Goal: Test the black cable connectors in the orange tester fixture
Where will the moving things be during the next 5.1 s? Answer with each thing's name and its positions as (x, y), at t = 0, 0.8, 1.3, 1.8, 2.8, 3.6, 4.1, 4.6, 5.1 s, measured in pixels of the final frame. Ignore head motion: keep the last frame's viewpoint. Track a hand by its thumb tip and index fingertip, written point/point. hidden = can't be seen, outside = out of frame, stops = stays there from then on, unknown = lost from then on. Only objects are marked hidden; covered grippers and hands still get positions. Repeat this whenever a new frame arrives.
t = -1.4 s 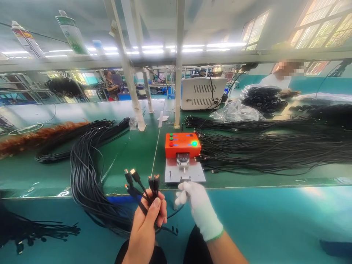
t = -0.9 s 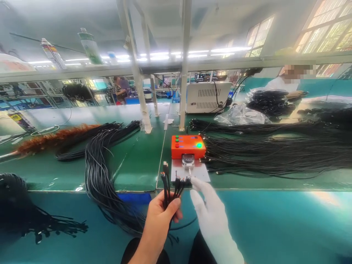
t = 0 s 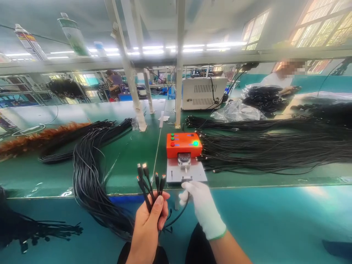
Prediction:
bundle of black cables: (152, 192) (159, 192) (150, 195) (152, 191) (162, 194) (157, 191) (162, 190) (159, 192) (153, 189)
left hand: (161, 195)/(166, 195) (169, 197)/(169, 199) (161, 196)/(165, 199) (163, 194)/(166, 194) (169, 200)/(170, 198) (165, 197)/(169, 195) (170, 198)/(174, 203) (170, 200)/(175, 206) (164, 195)/(170, 199)
right hand: (186, 183)/(184, 191) (191, 196)/(192, 187) (189, 186)/(185, 193) (186, 181)/(183, 192) (182, 191)/(175, 194) (184, 181)/(183, 189) (187, 187)/(186, 194) (186, 191)/(181, 195) (188, 184)/(184, 190)

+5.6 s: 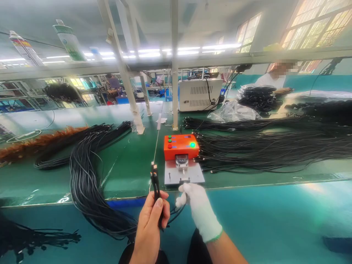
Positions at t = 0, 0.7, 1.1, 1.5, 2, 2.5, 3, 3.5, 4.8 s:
bundle of black cables: (156, 191) (169, 198) (156, 193) (157, 193) (157, 193) (171, 199) (157, 195) (160, 193) (162, 196)
left hand: (162, 197)/(168, 196) (174, 204)/(177, 212) (162, 199)/(168, 203) (163, 199)/(169, 202) (159, 199)/(166, 199) (171, 205)/(176, 210) (161, 201)/(166, 201) (164, 200)/(168, 199) (164, 202)/(164, 201)

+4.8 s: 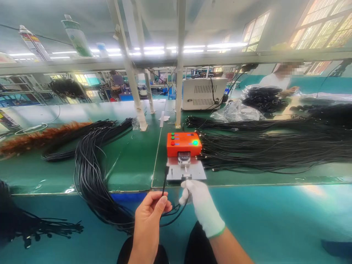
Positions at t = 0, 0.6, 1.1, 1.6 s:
bundle of black cables: (164, 191) (166, 189) (176, 196) (176, 213)
left hand: (167, 196)/(166, 195) (168, 195)/(168, 194) (177, 206)/(178, 207) (172, 203)/(175, 208)
right hand: (186, 180)/(183, 185) (185, 177)/(182, 182) (189, 190)/(189, 177) (187, 182)/(183, 191)

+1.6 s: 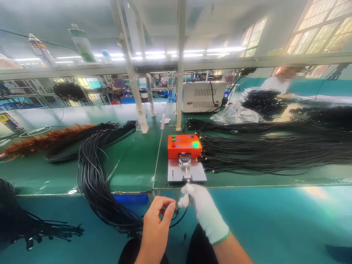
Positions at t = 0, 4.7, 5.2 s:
bundle of black cables: (177, 213) (286, 117) (278, 121)
left hand: (173, 202)/(176, 208) (284, 95)/(277, 94) (236, 98)/(234, 99)

